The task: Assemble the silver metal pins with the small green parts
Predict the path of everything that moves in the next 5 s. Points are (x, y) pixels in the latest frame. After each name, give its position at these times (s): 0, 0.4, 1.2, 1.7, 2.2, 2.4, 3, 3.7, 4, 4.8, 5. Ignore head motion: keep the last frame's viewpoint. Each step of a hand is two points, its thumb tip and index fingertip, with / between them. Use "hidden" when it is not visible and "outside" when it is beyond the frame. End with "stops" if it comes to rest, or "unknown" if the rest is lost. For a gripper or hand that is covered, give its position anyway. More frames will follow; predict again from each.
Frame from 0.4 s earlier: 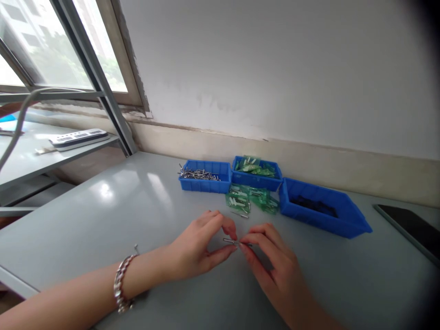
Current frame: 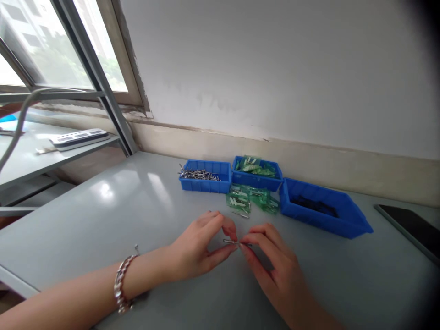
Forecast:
silver metal pin: (232, 241) (232, 241) (233, 239) (232, 222) (184, 156) hidden hidden hidden hidden hidden hidden
green plastic bag of small parts: (239, 199) (239, 199) (239, 199) (239, 199) (239, 199) (239, 199) (242, 201) (255, 207) (260, 211) stops
left hand: (234, 247)/(234, 240) (234, 246)/(234, 239) (235, 247)/(236, 240) (226, 221)/(229, 219) (186, 158)/(187, 160) (185, 161)/(188, 159) (226, 202)/(232, 201) (247, 198)/(239, 203) (259, 215)/(249, 217) (254, 207)/(245, 216) (257, 216)/(250, 216)
right hand: (247, 247)/(241, 247) (246, 246)/(240, 246) (248, 245)/(242, 246) (250, 242)/(245, 232) (247, 247)/(241, 242) (247, 248)/(241, 243) (247, 245)/(240, 245) (263, 219)/(266, 212) (260, 218)/(261, 232) (272, 211)/(264, 228) (270, 210)/(257, 231)

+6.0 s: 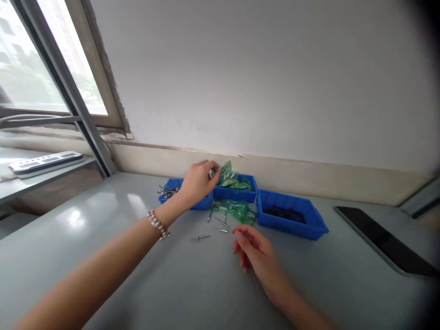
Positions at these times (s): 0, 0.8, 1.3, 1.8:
left hand: (218, 172)/(217, 172) (217, 225)/(223, 223) (219, 233)/(233, 227) (225, 234)/(221, 220)
right hand: (234, 230)/(232, 234) (232, 231)/(231, 242) (236, 228)/(233, 243) (224, 246)/(222, 245)

